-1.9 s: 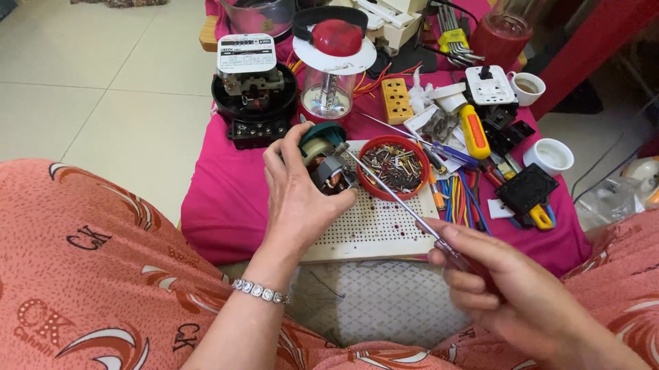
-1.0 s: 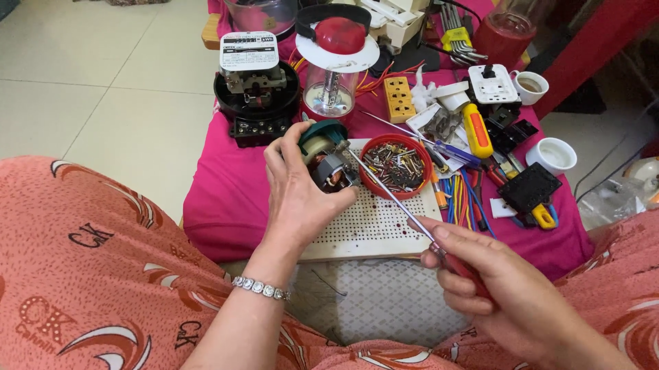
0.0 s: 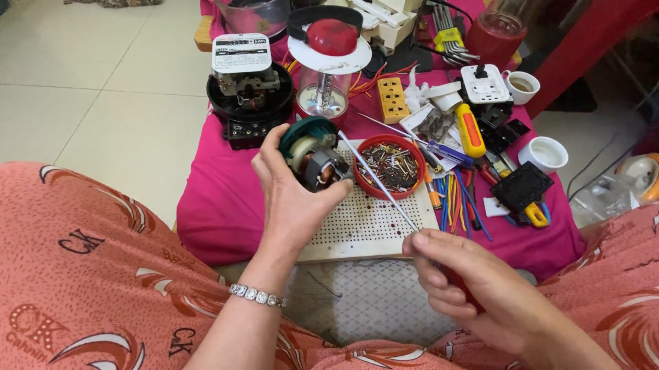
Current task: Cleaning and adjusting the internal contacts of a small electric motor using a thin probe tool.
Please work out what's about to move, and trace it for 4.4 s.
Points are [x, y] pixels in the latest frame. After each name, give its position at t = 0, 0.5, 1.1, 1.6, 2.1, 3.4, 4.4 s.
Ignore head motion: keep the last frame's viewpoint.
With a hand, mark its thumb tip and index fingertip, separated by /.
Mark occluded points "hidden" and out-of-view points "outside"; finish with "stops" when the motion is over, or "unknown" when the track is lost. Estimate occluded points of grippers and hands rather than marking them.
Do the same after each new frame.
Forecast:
small electric motor with green housing: [315, 156] [335, 154] [344, 157] [357, 176] [358, 183] [332, 174] [306, 161]
long red-handled screwdriver: [408, 220] [400, 172] [399, 156] [412, 135] [406, 135] [367, 144] [383, 200]
left hand: [346, 183]/[283, 126] [343, 179]/[284, 129] [353, 193]/[298, 137] [377, 229]/[320, 140] [385, 235]/[327, 137] [360, 208]/[309, 131] [338, 191]/[272, 128]
right hand: [423, 237]/[408, 253] [387, 172]/[379, 181] [385, 162]/[379, 172] [390, 163]/[394, 167] [385, 169]/[387, 170] [350, 190]/[360, 178] [385, 235]/[378, 215]

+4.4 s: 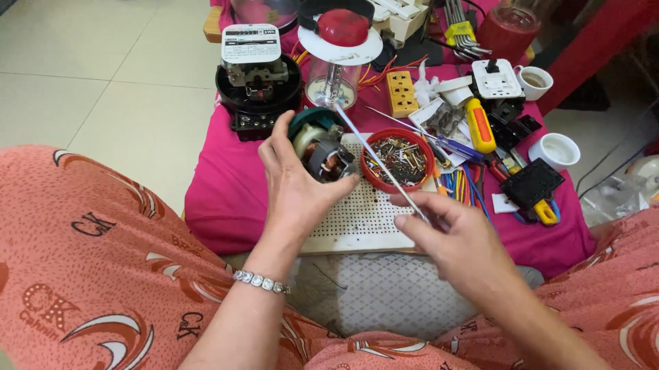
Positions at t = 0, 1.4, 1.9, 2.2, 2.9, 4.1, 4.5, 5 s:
long red-handled screwdriver: [398, 188] [421, 207] [420, 207] [426, 213] [420, 209] [430, 212] [426, 207] [430, 214]
left hand: [352, 178]/[289, 113] [351, 179]/[292, 111] [351, 181]/[295, 110] [351, 183]/[299, 110] [352, 181]/[300, 110] [355, 182]/[307, 110] stops
right hand: [399, 222]/[392, 203] [427, 240]/[426, 201] [431, 230]/[430, 221] [450, 209]/[433, 233] [441, 230]/[431, 226] [461, 210]/[433, 212] [456, 215]/[432, 203] [454, 216]/[428, 213]

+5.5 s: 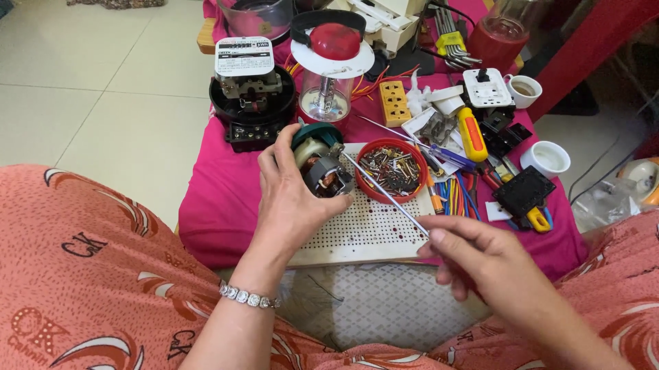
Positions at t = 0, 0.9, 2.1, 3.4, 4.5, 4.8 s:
right hand: [438, 235]/[418, 223] [431, 249]/[425, 230] [433, 246]/[418, 234] [445, 238]/[420, 228] [420, 256]/[410, 225] [440, 238]/[409, 217]

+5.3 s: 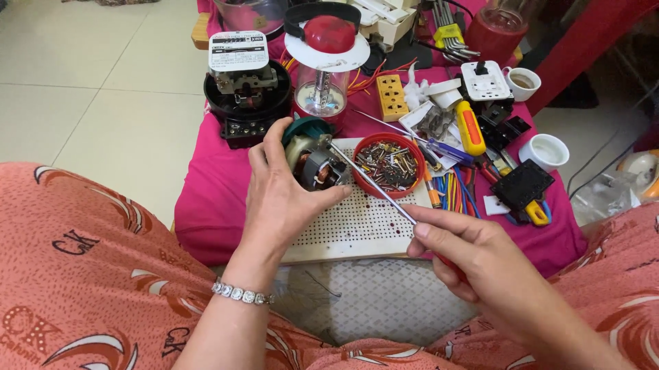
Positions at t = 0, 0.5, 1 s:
long red-handled screwdriver: [406, 215] [405, 221] [400, 234]
right hand: [426, 231]/[402, 211] [425, 245]/[406, 215] [414, 265]/[397, 230]

